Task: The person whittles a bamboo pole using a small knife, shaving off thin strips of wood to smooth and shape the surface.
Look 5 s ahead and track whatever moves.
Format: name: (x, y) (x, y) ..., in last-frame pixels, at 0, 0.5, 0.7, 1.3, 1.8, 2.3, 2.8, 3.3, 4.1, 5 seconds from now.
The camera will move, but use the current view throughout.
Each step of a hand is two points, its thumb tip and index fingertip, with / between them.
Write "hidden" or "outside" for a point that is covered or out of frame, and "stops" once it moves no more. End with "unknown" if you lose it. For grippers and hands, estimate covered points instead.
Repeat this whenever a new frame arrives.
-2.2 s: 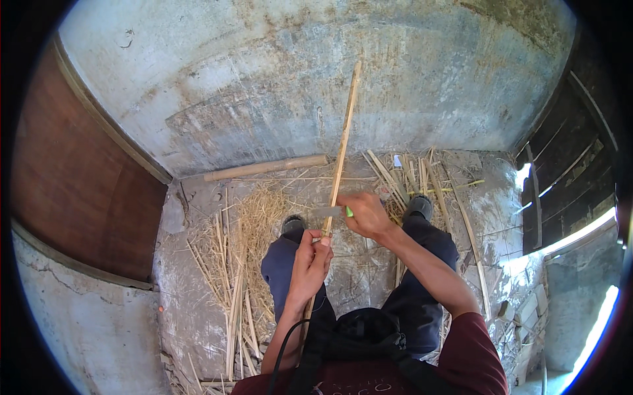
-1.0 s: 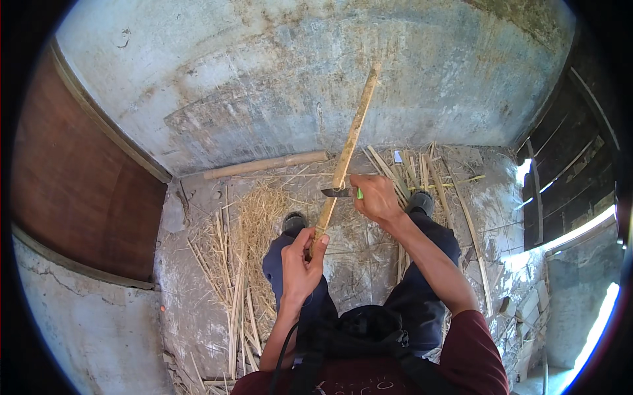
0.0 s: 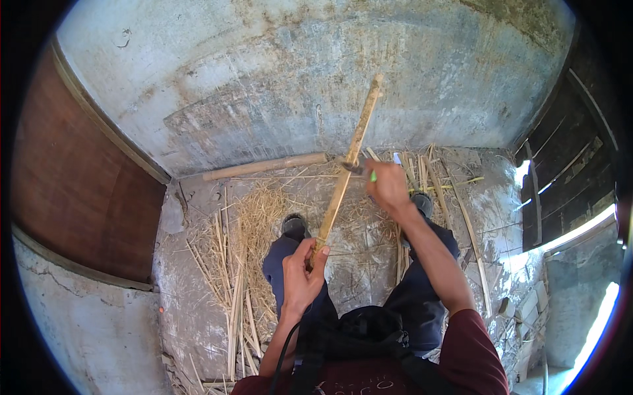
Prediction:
long bamboo strip: (342, 184) (341, 193) (337, 194) (341, 205) (321, 201) (319, 205) (318, 197) (313, 195) (314, 201) (316, 200)
small green-handled knife: (364, 173) (388, 147) (377, 155) (398, 133) (402, 149) (381, 149) (331, 202) (325, 210) (320, 220) (323, 218)
left hand: (325, 247)/(322, 246) (318, 263)/(316, 261) (315, 262)/(312, 260) (310, 279)/(307, 277) (308, 267)/(307, 267) (306, 245)/(324, 254) (307, 235)/(324, 245) (304, 230)/(319, 241) (308, 234)/(318, 249) (311, 235)/(318, 252)
right hand: (366, 180)/(363, 175) (392, 155)/(388, 146) (387, 159)/(382, 150) (400, 142)/(397, 138) (396, 154)/(406, 149) (378, 157)/(387, 150) (342, 210)/(343, 199) (332, 220)/(334, 215) (330, 229)/(329, 225) (334, 226)/(333, 221)

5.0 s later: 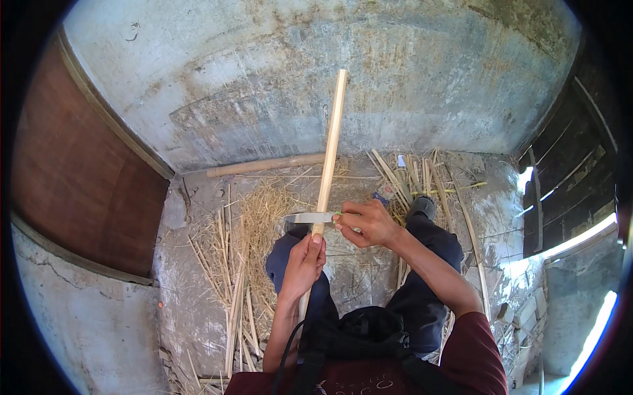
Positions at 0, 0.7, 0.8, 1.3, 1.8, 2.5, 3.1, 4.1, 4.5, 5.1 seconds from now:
small green-handled knife: (329, 217) (330, 219) (330, 219) (331, 217) (341, 200) (385, 191) (351, 197) (327, 228) (335, 213) (340, 210)
left hand: (317, 234)/(323, 251) (316, 236)/(322, 254) (315, 236)/(322, 254) (314, 236)/(321, 254) (309, 243)/(315, 261) (309, 246)/(316, 262) (317, 241)/(324, 257) (317, 238)/(324, 255) (317, 242)/(323, 259) (315, 247)/(318, 266)
right hand: (340, 226)/(339, 221) (342, 226)/(339, 222) (342, 226)/(339, 221) (344, 225)/(340, 220) (357, 204)/(355, 201) (388, 197)/(390, 193) (359, 204)/(363, 198) (337, 236)/(338, 231) (346, 222)/(347, 218) (351, 217)/(352, 214)

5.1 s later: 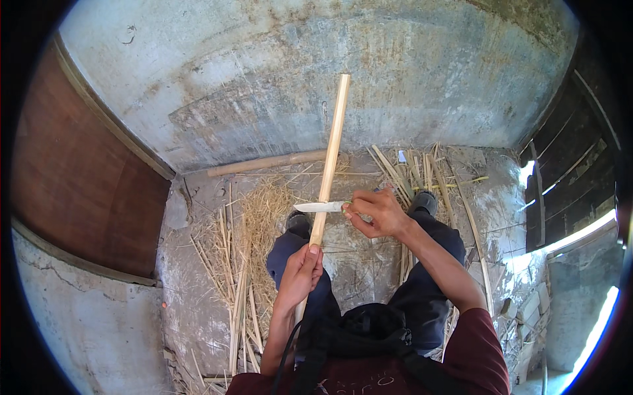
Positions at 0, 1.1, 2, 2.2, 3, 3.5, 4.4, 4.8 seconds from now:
long bamboo strip: (323, 203) (312, 213) (327, 218) (326, 218) (315, 223) (333, 218) (309, 221) (315, 209)
small green-handled knife: (339, 206) (351, 195) (341, 201) (341, 199) (340, 194) (348, 191) (394, 178) (373, 169)
left hand: (314, 245)/(318, 263) (304, 253)/(308, 271) (317, 257)/(319, 273) (315, 257)/(318, 275) (306, 261)/(310, 279) (323, 253)/(323, 267) (303, 260)/(306, 276) (315, 249)/(320, 259)
right hand: (350, 214)/(351, 210) (361, 203)/(359, 201) (351, 210)/(350, 206) (353, 207)/(352, 203) (350, 203)/(350, 199) (360, 195)/(354, 183) (392, 183)/(395, 186) (369, 176)/(369, 179)

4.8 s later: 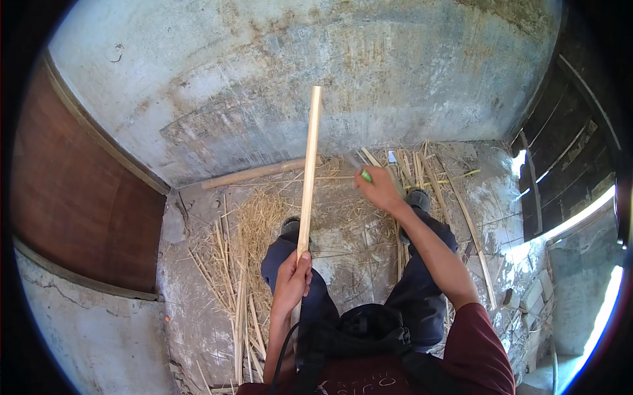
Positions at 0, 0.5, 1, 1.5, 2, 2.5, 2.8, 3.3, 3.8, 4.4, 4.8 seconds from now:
long bamboo strip: (306, 213) (321, 212) (321, 207) (321, 206) (317, 207) (322, 214) (321, 210) (316, 216) (320, 218) (317, 224) (317, 227)
small green-handled knife: (361, 171) (334, 202) (326, 222) (324, 224) (340, 190) (332, 206) (330, 202) (339, 186) (336, 192) (347, 170) (356, 159)
left hand: (308, 253)/(313, 262) (320, 243)/(323, 257) (333, 244)/(325, 253) (327, 235)/(326, 234) (322, 239)/(319, 246) (325, 242)/(322, 249) (324, 239)/(319, 248) (318, 246)/(315, 252) (323, 246)/(318, 254) (317, 256)/(312, 263) (316, 265)/(312, 271)
right hand: (357, 178)/(358, 181) (340, 205)/(335, 195) (334, 220)/(328, 212) (330, 224)/(328, 220) (347, 199)/(341, 194) (339, 208)/(329, 200) (341, 204)/(330, 196) (345, 193)/(340, 185) (344, 195)/(336, 184) (354, 174)/(349, 169) (364, 166)/(358, 158)

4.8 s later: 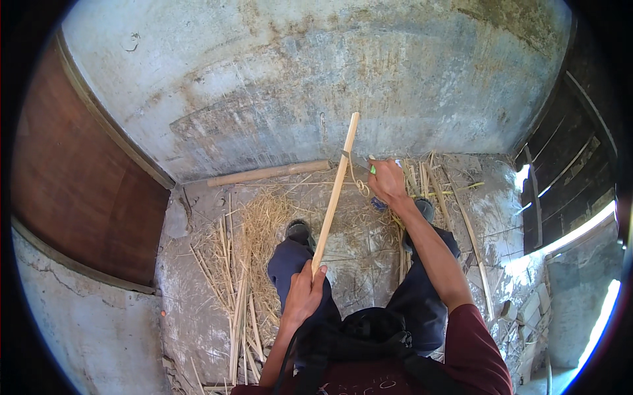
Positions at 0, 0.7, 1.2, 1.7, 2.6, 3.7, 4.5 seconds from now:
long bamboo strip: (326, 229) (341, 231) (325, 244) (329, 221) (339, 210) (337, 211) (333, 212)
small green-handled knife: (366, 165) (385, 148) (412, 184) (405, 175) (385, 153) (342, 206) (339, 211)
left hand: (323, 266)/(318, 272) (329, 278)/(319, 272) (314, 291)/(313, 296) (326, 254)/(323, 263) (350, 221)/(343, 226) (342, 214)/(347, 224) (334, 211)/(346, 225)
right hand: (374, 171)/(368, 163) (392, 157)/(389, 151) (412, 178)/(416, 173) (385, 227)/(394, 227) (390, 162)/(397, 157) (350, 212)/(348, 206) (346, 218)/(346, 213)

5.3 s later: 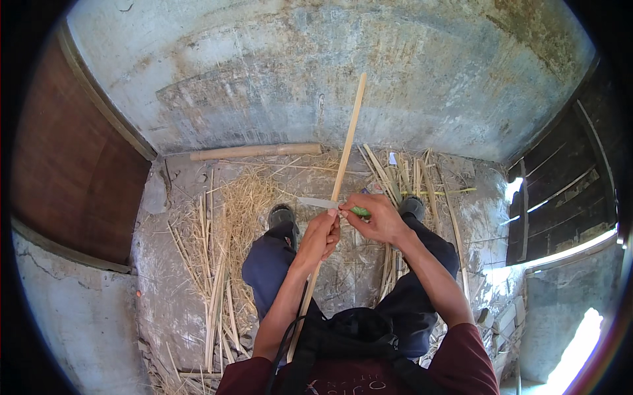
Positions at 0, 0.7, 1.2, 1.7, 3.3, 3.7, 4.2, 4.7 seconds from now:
small green-handled knife: (339, 206) (340, 207) (342, 205) (340, 206) (364, 179) (351, 200) (346, 206) (358, 175)
left hand: (331, 207)/(337, 226) (334, 208)/(336, 228) (334, 205)/(338, 228) (334, 206)/(338, 229) (338, 235)/(327, 237) (343, 230)/(332, 233) (341, 218)/(334, 225) (344, 223)/(336, 230)
right hand: (347, 215)/(345, 209) (349, 214)/(348, 210) (350, 213)/(350, 207) (347, 214)/(347, 208) (367, 187)/(368, 183) (356, 207)/(358, 199) (356, 213)/(351, 205) (368, 185)/(364, 178)

